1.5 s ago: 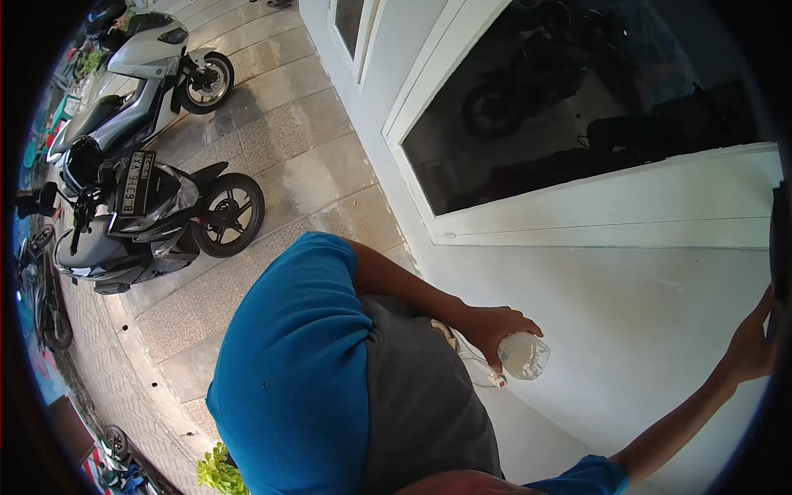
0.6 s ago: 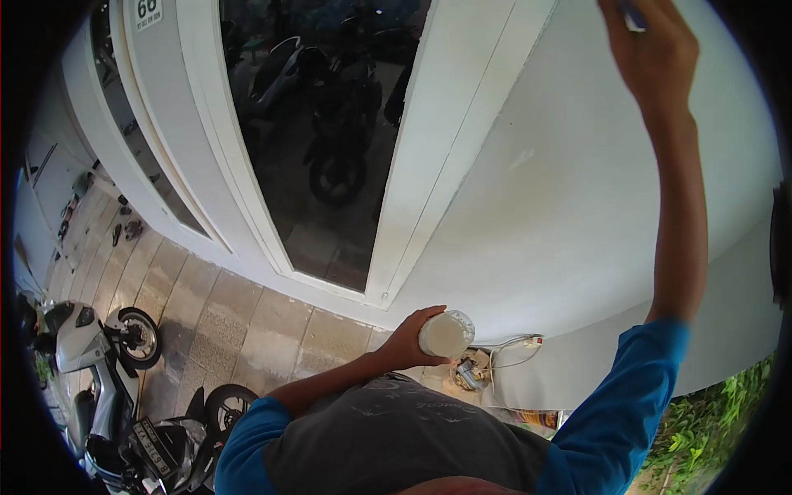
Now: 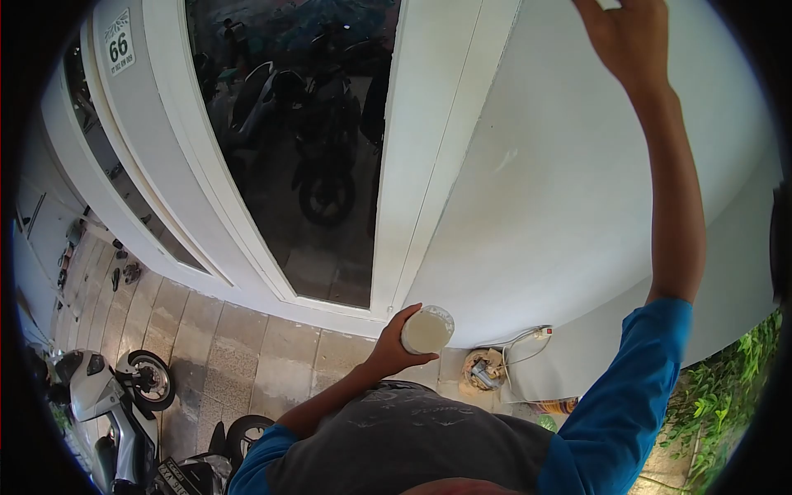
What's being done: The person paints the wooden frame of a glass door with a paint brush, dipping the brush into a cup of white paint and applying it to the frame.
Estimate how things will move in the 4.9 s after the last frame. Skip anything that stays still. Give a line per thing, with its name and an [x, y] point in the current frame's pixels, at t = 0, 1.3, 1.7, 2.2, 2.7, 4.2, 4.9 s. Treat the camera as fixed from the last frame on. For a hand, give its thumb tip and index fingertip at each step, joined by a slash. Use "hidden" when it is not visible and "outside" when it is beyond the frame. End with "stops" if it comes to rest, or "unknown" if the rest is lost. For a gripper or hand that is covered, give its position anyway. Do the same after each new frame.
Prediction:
plastic cup of white paint: [427, 330] [407, 331] [407, 332] [396, 332] [360, 326] [448, 392] [475, 409]
paint brush with purple-tipped handle: hidden [476, 164] [555, 35] [515, 121] [428, 265] [505, 397] [495, 420]
left hand: [436, 359]/[419, 307] [417, 360]/[398, 308] [417, 361]/[399, 308] [407, 361]/[387, 307] [375, 353]/[351, 300] [458, 412]/[428, 360] [487, 428]/[463, 379]
right hand: outside [474, 161]/[475, 159] [537, 28]/[537, 21] [508, 129]/[506, 126] [435, 264]/[429, 261] [504, 399]/[515, 388] [493, 428]/[500, 417]

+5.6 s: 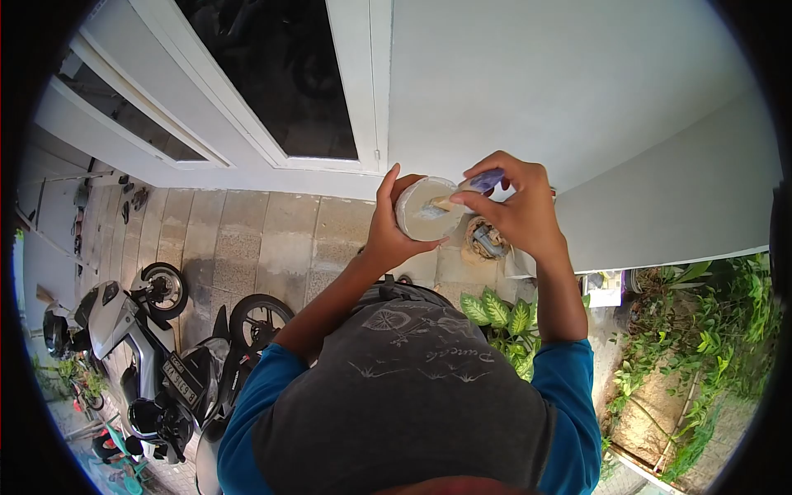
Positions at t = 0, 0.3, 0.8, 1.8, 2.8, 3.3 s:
plastic cup of white paint: [429, 209] [428, 206] [431, 204] [427, 204] [374, 146] [344, 112]
paint brush with purple-tipped handle: [458, 194] [451, 207] [450, 206] [452, 203] [381, 132] [342, 97]
left hand: [444, 243]/[398, 165] [446, 237]/[400, 165] [448, 235]/[404, 167] [446, 234]/[401, 165] [394, 172]/[348, 115] [361, 138]/[323, 85]
right hand: [452, 201]/[469, 180] [442, 212]/[459, 194] [438, 212]/[453, 199] [439, 205]/[458, 194] [370, 137]/[384, 128] [334, 102]/[346, 93]

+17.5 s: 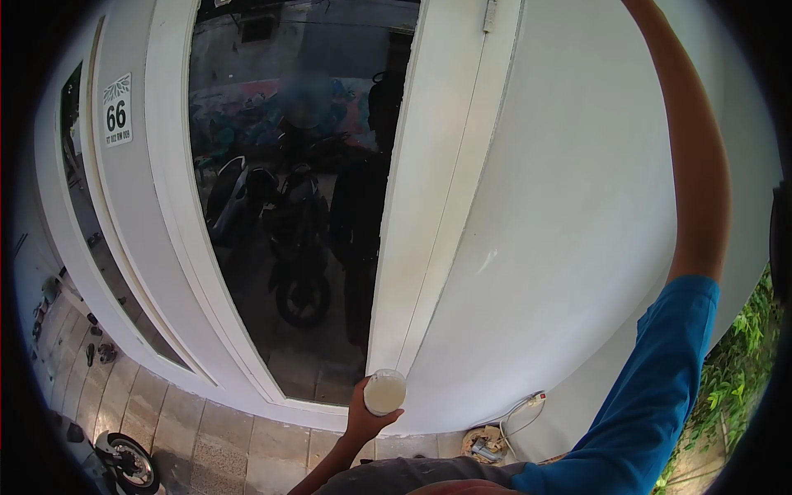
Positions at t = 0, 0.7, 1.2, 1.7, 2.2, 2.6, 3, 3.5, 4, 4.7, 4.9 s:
plastic cup of white paint: hidden hidden [369, 403] [363, 407] [384, 414] [422, 416] [458, 422] [474, 427] [475, 429] [482, 433] [485, 433]
paint brush with purple-tipped handle: hidden hidden [454, 274] [430, 384] [460, 396] [489, 394] [485, 415] [493, 422] [510, 427] [518, 434] [517, 439]

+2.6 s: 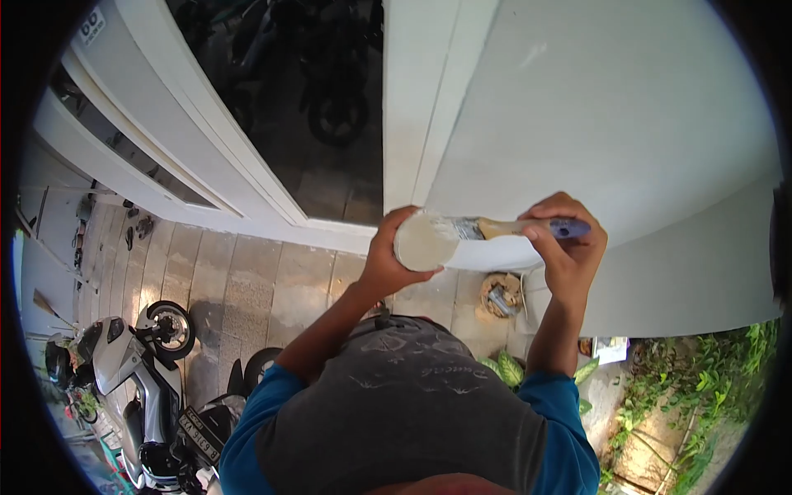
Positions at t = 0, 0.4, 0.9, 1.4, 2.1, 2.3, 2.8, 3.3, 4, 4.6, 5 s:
plastic cup of white paint: [426, 241] [468, 259] [485, 271] [487, 274] [495, 282] [498, 283] [498, 287] [494, 290] [496, 295] [492, 295] [489, 292]
paint brush with purple-tipped handle: [507, 228] [498, 258] [507, 272] [526, 286] [533, 301] [530, 306] stops
left hand: [439, 272]/[417, 212] [479, 289]/[463, 228] [497, 300]/[481, 241] [497, 303]/[480, 250] [503, 309]/[487, 260] [505, 311]/[488, 262] [504, 313]/[489, 265] [503, 316]/[485, 267] [504, 321]/[488, 274] [502, 320]/[486, 274] [498, 317]/[481, 272]
right hand: [520, 227]/[532, 215] [495, 271]/[500, 253] [503, 286]/[507, 268] [516, 299]/[528, 284] [521, 301]/[535, 294] [520, 306]/[533, 297] [524, 310]/[539, 308] stops

